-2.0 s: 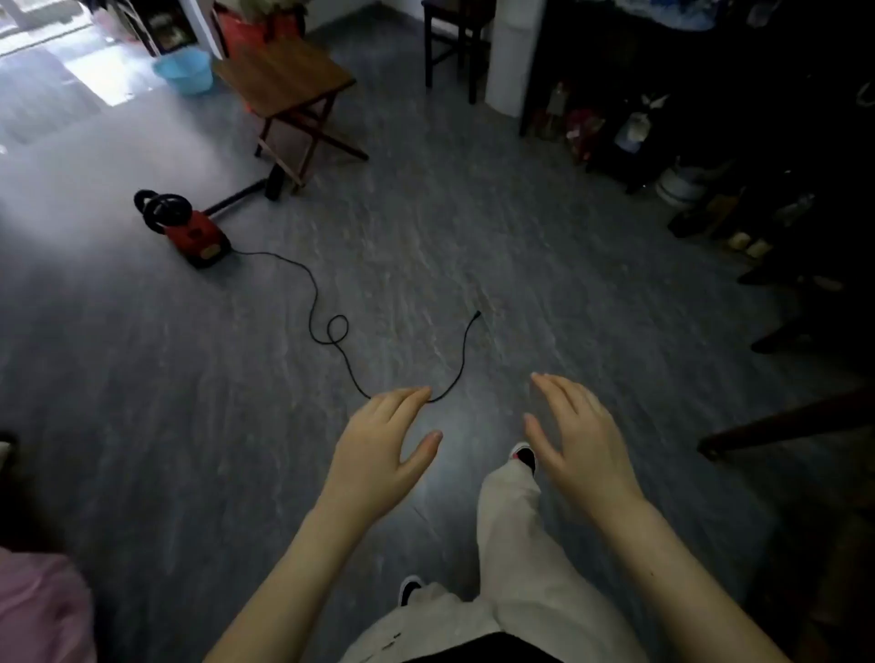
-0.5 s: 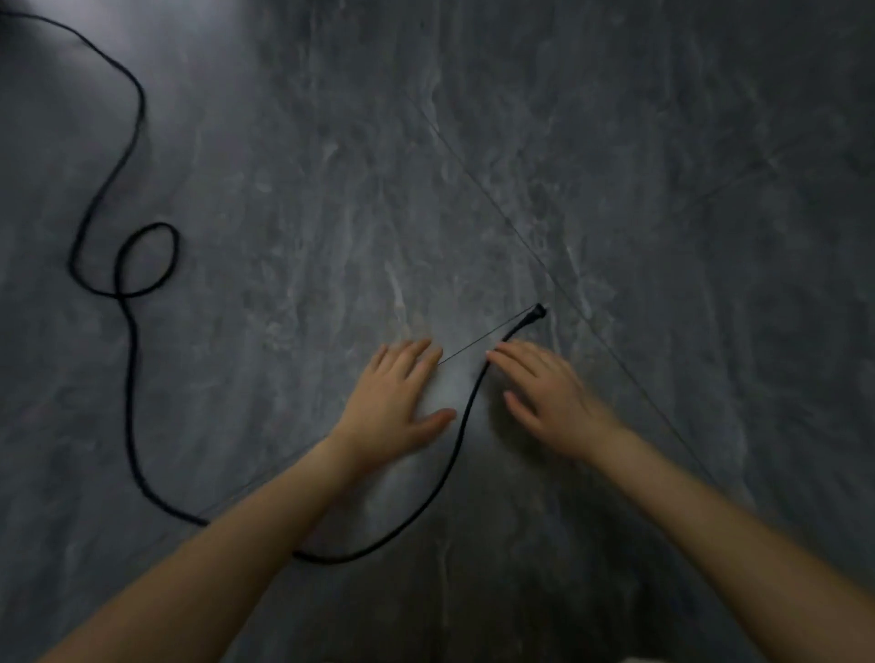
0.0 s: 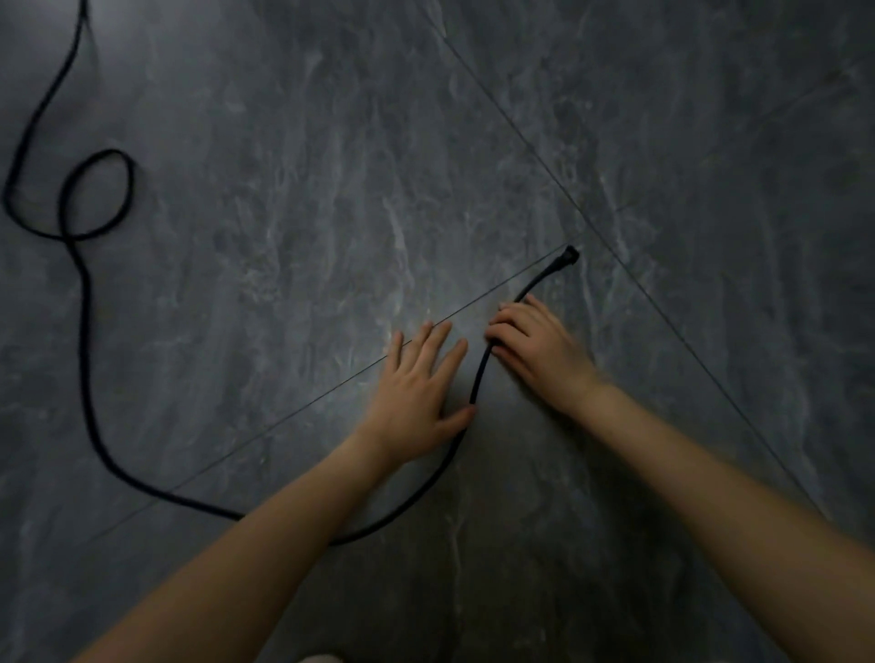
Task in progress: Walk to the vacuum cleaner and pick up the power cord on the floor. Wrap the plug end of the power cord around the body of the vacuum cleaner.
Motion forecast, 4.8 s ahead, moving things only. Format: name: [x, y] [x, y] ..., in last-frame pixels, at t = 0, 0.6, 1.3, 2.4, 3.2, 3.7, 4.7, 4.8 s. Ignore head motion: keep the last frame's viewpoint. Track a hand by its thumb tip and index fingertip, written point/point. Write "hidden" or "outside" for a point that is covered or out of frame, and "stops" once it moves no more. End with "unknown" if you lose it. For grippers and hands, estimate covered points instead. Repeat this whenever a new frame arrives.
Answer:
black power cord with plug: [86, 314] [64, 324] hidden hidden hidden hidden outside outside
left hand: [475, 404]/[462, 339] [442, 370]/[440, 378] unknown
right hand: [499, 346]/[496, 337] [519, 342]/[514, 333] unknown

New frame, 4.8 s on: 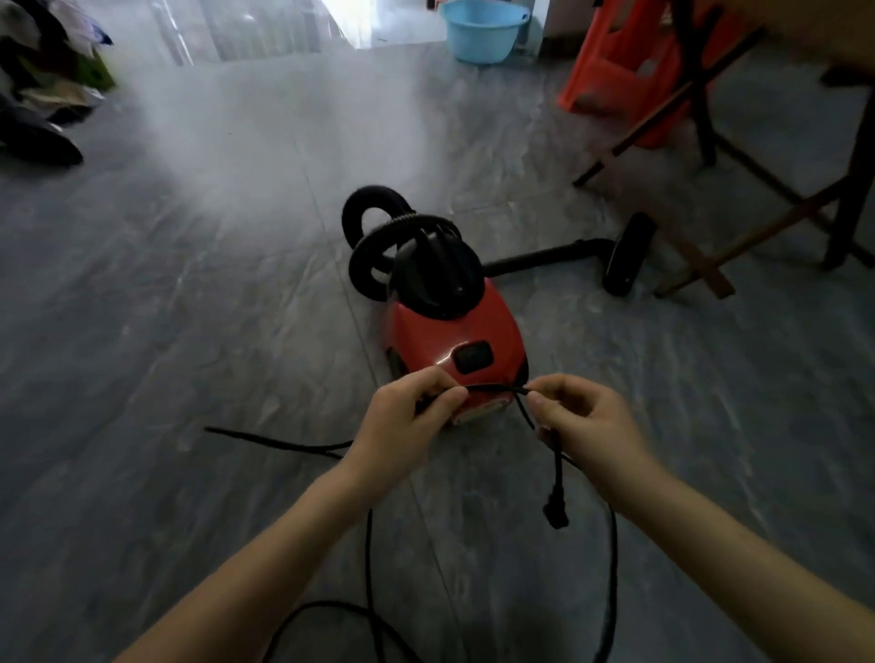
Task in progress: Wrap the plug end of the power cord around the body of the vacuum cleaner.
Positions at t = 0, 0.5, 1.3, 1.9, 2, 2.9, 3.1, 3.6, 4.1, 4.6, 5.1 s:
black power cord with plug: [495, 388] [498, 388] [431, 485] [455, 471] [453, 461] [417, 538] [420, 538] [417, 548] [418, 563] [445, 551] [447, 557]
left hand: [462, 389]/[461, 405] [440, 382]/[445, 401] [447, 396]/[455, 397] [443, 466]/[453, 487] [432, 470]/[439, 493] [463, 440]/[476, 454] [461, 435]/[473, 453] [458, 439]/[469, 460] [464, 449]/[469, 470] [455, 444]/[446, 415] [467, 445]/[462, 410]
right hand: [527, 396]/[522, 396] [531, 445]/[519, 438] [490, 433]/[476, 425] [488, 419]/[510, 396] [496, 410]/[518, 391] [482, 423]/[502, 414] [490, 413]/[494, 396] [481, 423]/[476, 400] [468, 437]/[476, 404] [453, 461]/[454, 431] [438, 485]/[431, 450]

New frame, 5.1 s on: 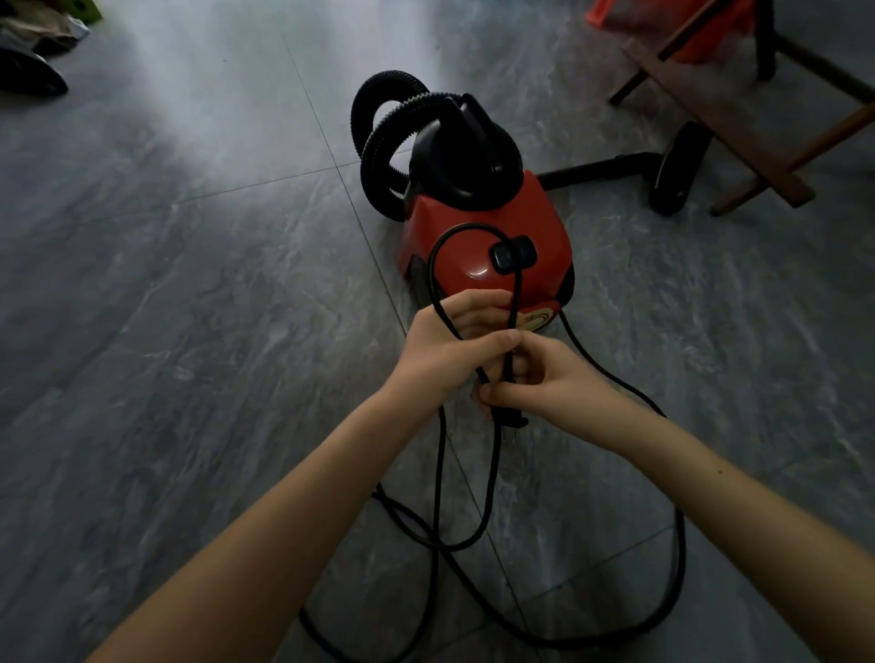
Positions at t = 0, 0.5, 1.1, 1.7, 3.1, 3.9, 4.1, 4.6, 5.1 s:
black power cord with plug: [494, 472] [486, 473] [478, 479] [456, 513] [460, 506] [592, 400] [594, 405] [585, 407] [572, 406]
left hand: [516, 339]/[508, 301] [484, 329]/[484, 286] [490, 332]/[484, 280] [457, 325]/[454, 274] [425, 295]/[415, 241] [493, 359]/[504, 305] [507, 348]/[518, 315] [486, 336]/[494, 318] [520, 368]/[526, 338]
right hand: [481, 389]/[470, 351] [473, 391]/[468, 373] [465, 400]/[465, 375] [485, 384]/[482, 387] [499, 434]/[483, 456] [535, 316]/[566, 298] [534, 316]/[578, 293] [546, 313]/[592, 286] [553, 309]/[607, 286]

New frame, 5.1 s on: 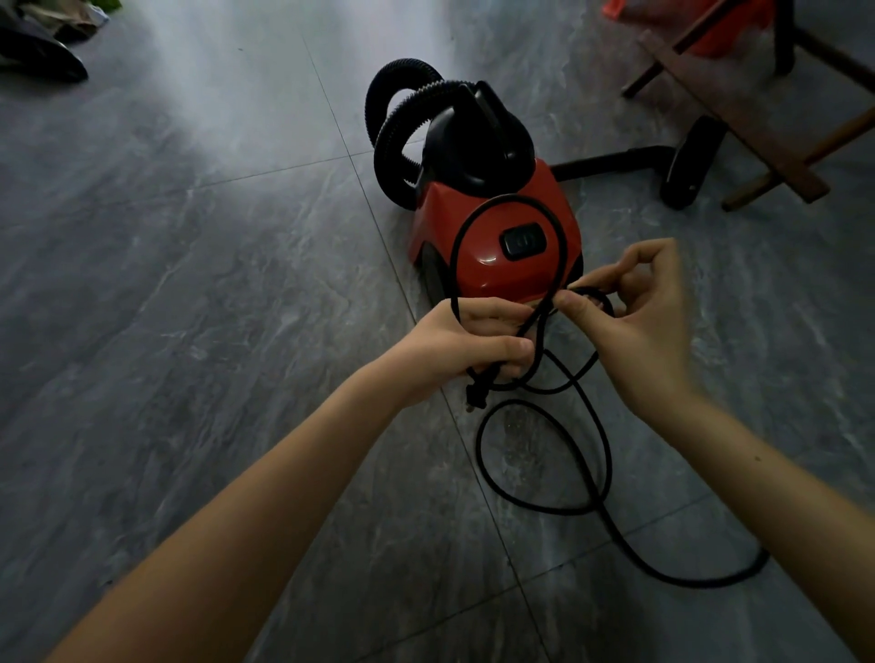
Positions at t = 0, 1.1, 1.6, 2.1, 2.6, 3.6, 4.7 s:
black power cord with plug: [577, 385] [596, 418] [599, 391] [597, 396] [592, 409] [592, 430] [621, 418]
left hand: [527, 349]/[534, 320] [457, 344]/[455, 357] [470, 377]/[471, 386] [481, 331]/[471, 363] [434, 307]/[440, 327] [465, 360]/[464, 386] [477, 341]/[482, 341]
right hand: [560, 291]/[614, 269] [582, 298]/[564, 296] [573, 318]/[561, 284] [569, 322]/[562, 323] [593, 338]/[593, 360] [593, 279]/[582, 305] [543, 341]/[529, 343]

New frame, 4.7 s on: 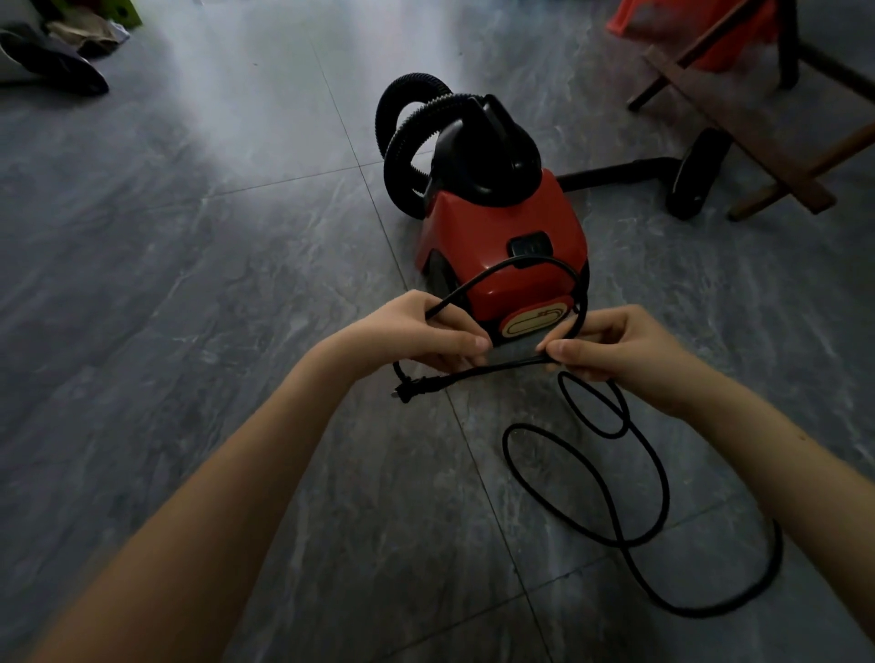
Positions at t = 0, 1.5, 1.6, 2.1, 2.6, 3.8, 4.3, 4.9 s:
black power cord with plug: [629, 424] [608, 409] [629, 424] [586, 436] [619, 401] [565, 426] [572, 436] [573, 438]
left hand: [486, 346]/[490, 346] [452, 335]/[462, 343] [433, 324]/[441, 333] [413, 344]/[415, 350] [405, 377]/[408, 381] [424, 419]/[428, 419] [419, 439]/[431, 445] [432, 429]/[439, 433]
right hand: [551, 347]/[537, 349] [550, 369]/[546, 373] [555, 388]/[562, 404] [581, 347]/[586, 379] [606, 312]/[590, 320] [552, 372]/[534, 384] [541, 374]/[546, 397] [542, 373]/[551, 399]

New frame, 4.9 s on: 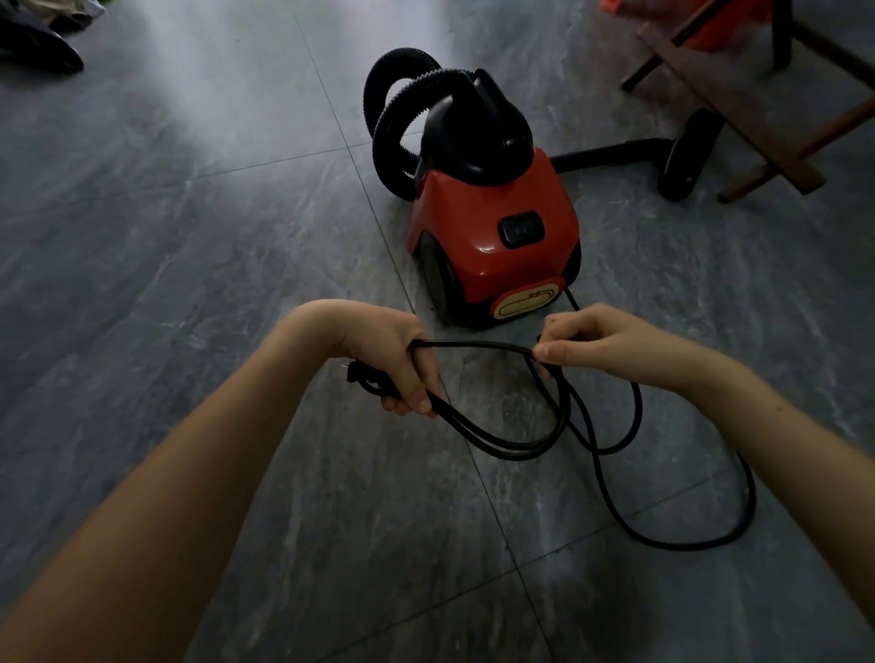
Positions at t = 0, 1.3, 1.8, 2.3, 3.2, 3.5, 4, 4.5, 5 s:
black power cord with plug: [563, 414] [571, 386] [536, 389] [527, 375] [528, 363] [538, 379] [503, 417] [521, 387] [533, 363]
left hand: [424, 409]/[430, 412] [451, 400]/[456, 400] [460, 391]/[467, 390] [457, 369]/[464, 367] [480, 374]/[484, 364] [471, 298]/[474, 295] [501, 300]/[490, 315] [467, 321]/[482, 325] [473, 324]/[479, 321]
right hand: [533, 350]/[542, 376] [544, 309]/[533, 311] [559, 326]/[524, 291] [556, 321]/[516, 286] [559, 271]/[528, 261] [567, 274]/[536, 264] [561, 287]/[531, 286] [605, 263]/[578, 259] [621, 248]/[594, 238]

